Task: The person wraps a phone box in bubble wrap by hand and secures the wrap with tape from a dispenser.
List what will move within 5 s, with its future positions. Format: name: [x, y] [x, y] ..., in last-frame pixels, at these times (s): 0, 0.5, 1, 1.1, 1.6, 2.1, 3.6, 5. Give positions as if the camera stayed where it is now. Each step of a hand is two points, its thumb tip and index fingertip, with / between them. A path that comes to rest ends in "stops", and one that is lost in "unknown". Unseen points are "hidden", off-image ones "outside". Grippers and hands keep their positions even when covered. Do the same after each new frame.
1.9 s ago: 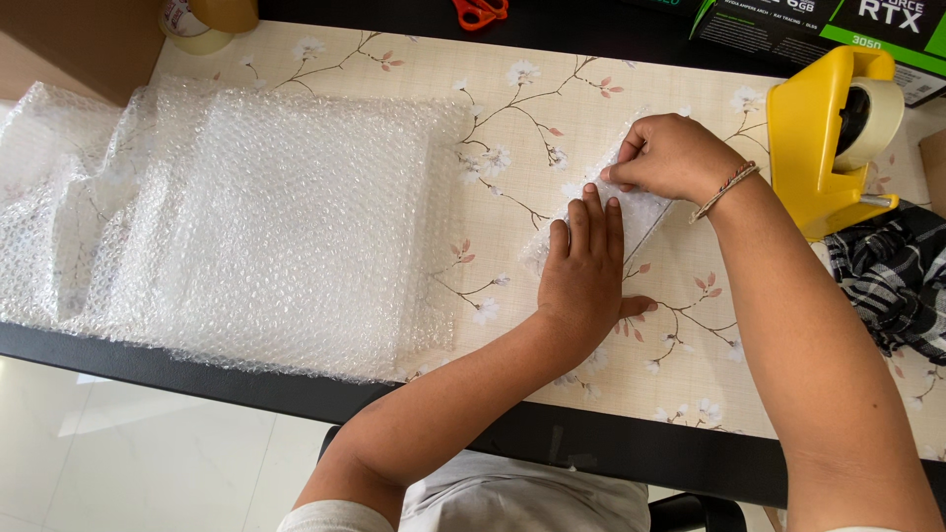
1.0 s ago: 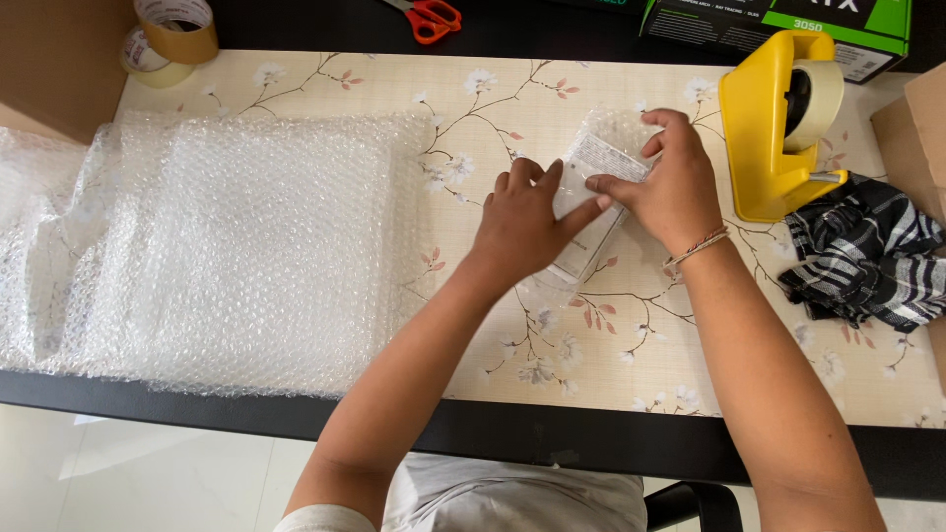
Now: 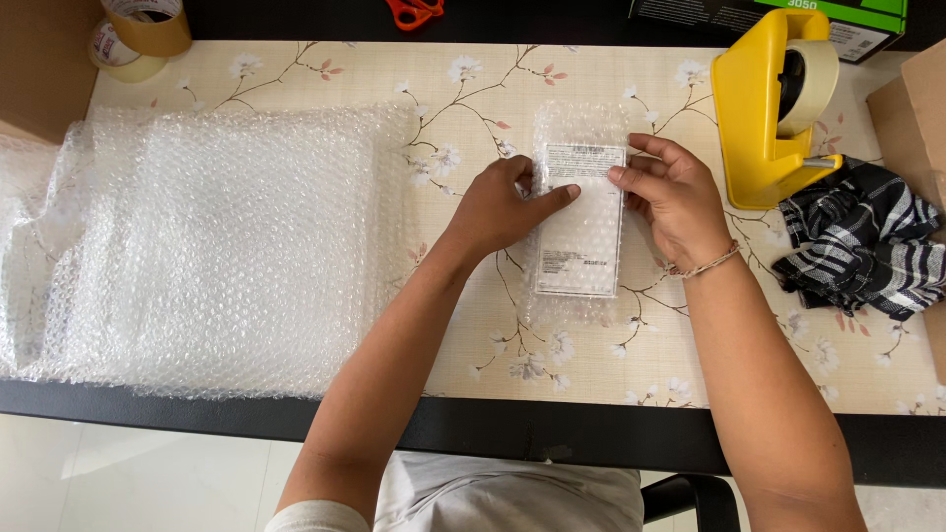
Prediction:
phone box in bubble wrap: [579, 217] [575, 224] [572, 243] [572, 248] [572, 251] [569, 259] [571, 273] [590, 274]
left hand: [571, 197]/[537, 188] [572, 172]/[544, 137] [554, 165]/[553, 176] [553, 169]/[550, 178] [560, 173]/[560, 158] [545, 183]/[558, 166] [553, 204]/[554, 196] [565, 214]/[565, 210]
right hand: [607, 175]/[626, 142] [597, 176]/[607, 140] [606, 167]/[600, 169] [606, 171]/[603, 172] [604, 174]/[600, 163] [603, 187]/[595, 172] [594, 208]/[597, 206] [814, 141]/[816, 136]

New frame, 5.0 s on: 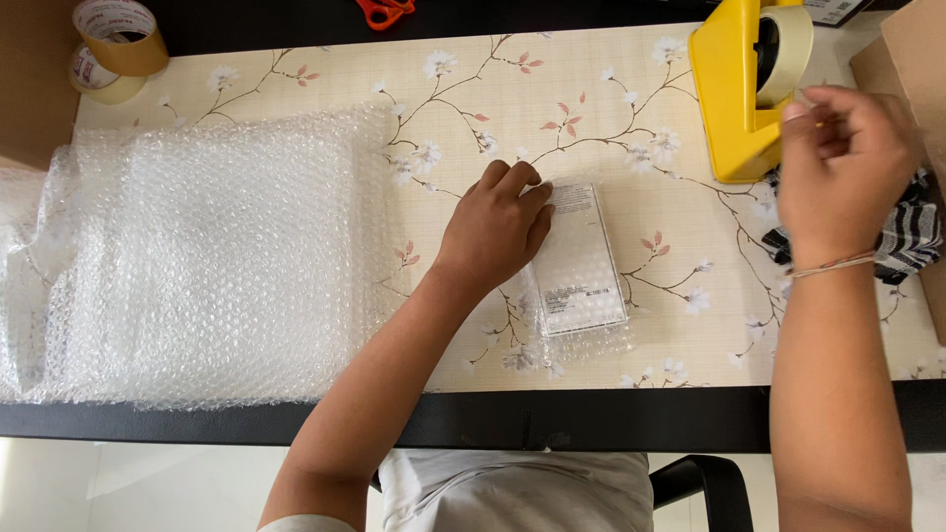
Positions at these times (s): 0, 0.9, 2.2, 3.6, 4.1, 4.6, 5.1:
right hand: [786, 113]/[788, 108] [806, 96]/[804, 116] [786, 151]/[784, 167] [574, 185]/[572, 184] [564, 183]/[566, 169] [561, 177]/[580, 175] [567, 192]/[578, 185]

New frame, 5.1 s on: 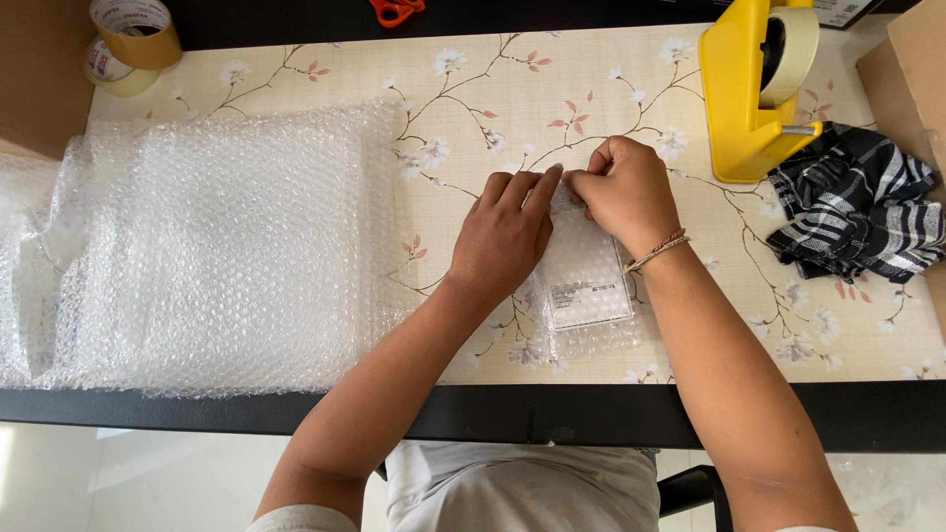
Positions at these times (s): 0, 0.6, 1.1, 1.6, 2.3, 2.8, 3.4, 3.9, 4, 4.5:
phone box in bubble wrap: [582, 259] [583, 262] [583, 265] [583, 264] [583, 265] [584, 266] [580, 263] [581, 262] [581, 261] [574, 240]
left hand: [542, 207]/[552, 180] [539, 211]/[552, 188] [542, 214]/[553, 190] [543, 215]/[554, 192] [541, 215]/[557, 184] [541, 217]/[556, 185] [537, 202]/[534, 173] [538, 202]/[528, 183] [538, 204]/[530, 185] [538, 191]/[528, 157]
right hand: [576, 185]/[588, 178] [575, 188]/[590, 183] [574, 195]/[584, 187] [580, 206]/[582, 192] [579, 207]/[573, 181] [583, 211]/[576, 181] [589, 196]/[596, 160] [598, 194]/[609, 166] [598, 200]/[608, 172] [592, 211]/[614, 142]

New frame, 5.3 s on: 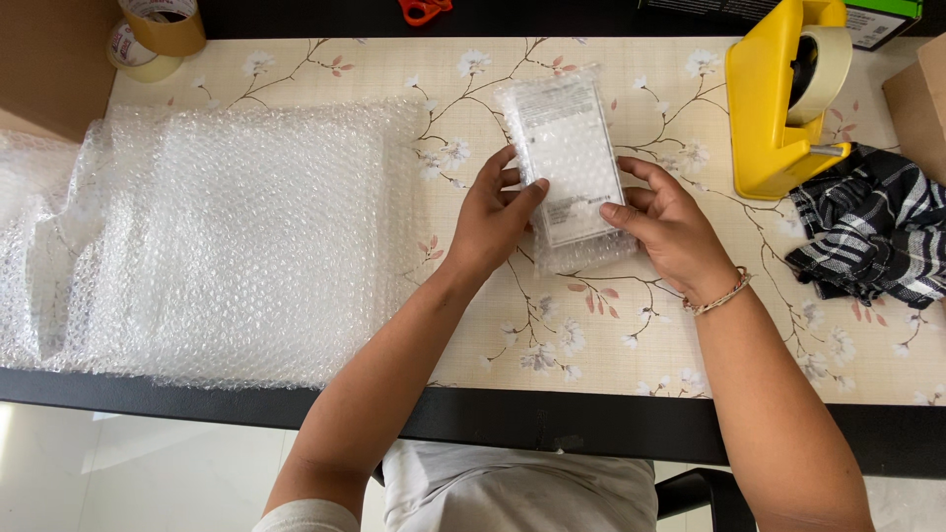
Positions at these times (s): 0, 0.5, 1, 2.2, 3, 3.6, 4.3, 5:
phone box in bubble wrap: [566, 168] [559, 155] [558, 148] [565, 136] [561, 135] [562, 137] [560, 135] [605, 158]
left hand: [550, 185]/[519, 153] [544, 189]/[508, 158] [570, 217]/[509, 155] [547, 193]/[558, 191] [543, 220]/[553, 202] [548, 214]/[557, 205] [555, 223]/[550, 221] [582, 229]/[610, 217]
right hand: [600, 209]/[614, 158] [598, 230]/[609, 167] [604, 213]/[608, 177] [599, 201]/[608, 159] [597, 203]/[600, 199] [597, 212]/[596, 196] [586, 212]/[612, 161] [665, 163]/[705, 128]

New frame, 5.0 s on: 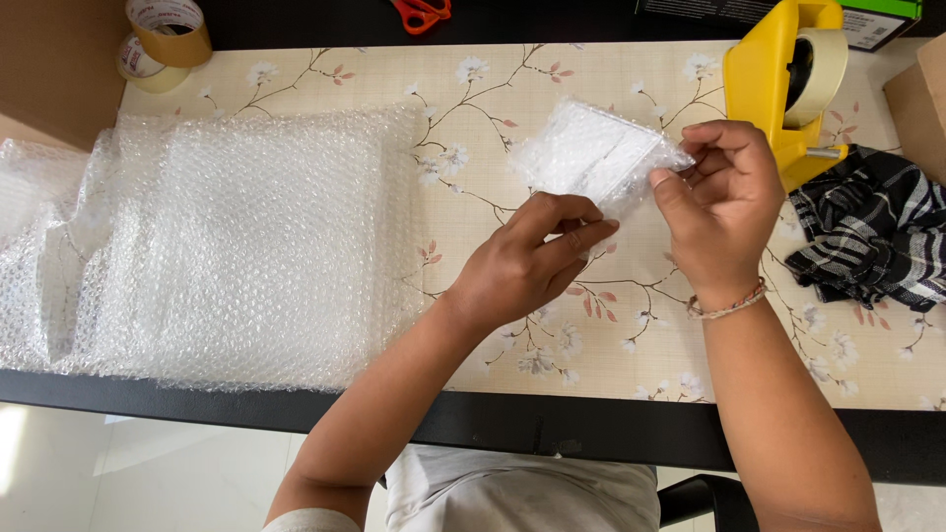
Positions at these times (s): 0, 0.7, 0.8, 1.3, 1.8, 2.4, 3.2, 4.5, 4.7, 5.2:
phone box in bubble wrap: [599, 163] [598, 160] [598, 159] [592, 163] [577, 142] [568, 122] [566, 118] [544, 122] [543, 123] [535, 130]
left hand: [576, 234]/[603, 222] [621, 211]/[615, 190] [621, 210]/[617, 170] [628, 203]/[619, 105] [611, 185]/[595, 97] [608, 152]/[584, 80] [614, 141]/[577, 67] [586, 146]/[539, 75] [584, 148]/[538, 76] [566, 161]/[531, 81]
right hand: [659, 167]/[698, 132] [637, 128]/[647, 113] [634, 129]/[643, 116] [632, 138]/[619, 123] [807, 108]/[817, 76] [829, 130]/[820, 135] [844, 165]/[842, 171] [628, 157]/[625, 152] [594, 149]/[592, 143] [591, 154]/[586, 151]

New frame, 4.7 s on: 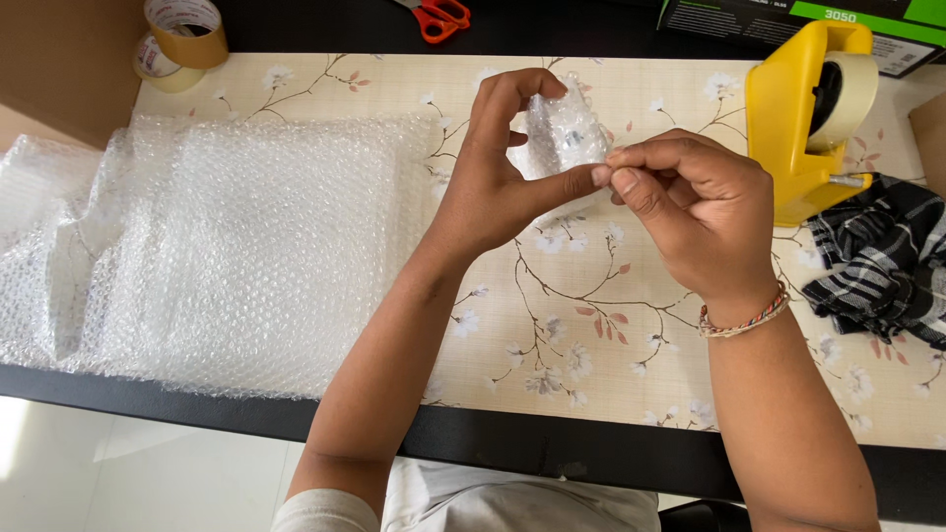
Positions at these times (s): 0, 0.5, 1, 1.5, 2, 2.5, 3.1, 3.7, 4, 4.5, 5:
phone box in bubble wrap: [562, 145] [553, 151] [555, 153] [560, 154] [563, 159] [571, 165] [567, 163] [560, 151] [553, 153] [585, 142] [622, 128]
left hand: [603, 173]/[558, 97] [583, 184]/[551, 102] [586, 155]/[553, 110] [587, 152]/[563, 109] [593, 157]/[571, 117] [598, 175]/[576, 124] [580, 173]/[564, 122] [580, 163]/[547, 112] [567, 150]/[539, 111] [579, 141]/[566, 98] [616, 179]/[602, 154]
right hand: [613, 173]/[610, 166] [609, 178]/[604, 174] [594, 185]/[584, 180] [598, 177]/[596, 175] [601, 181]/[600, 176] [598, 175]/[629, 181] [598, 168]/[636, 170] [607, 169]/[603, 171] [602, 167]/[591, 160] [633, 130]/[666, 93] [659, 117]/[651, 99]

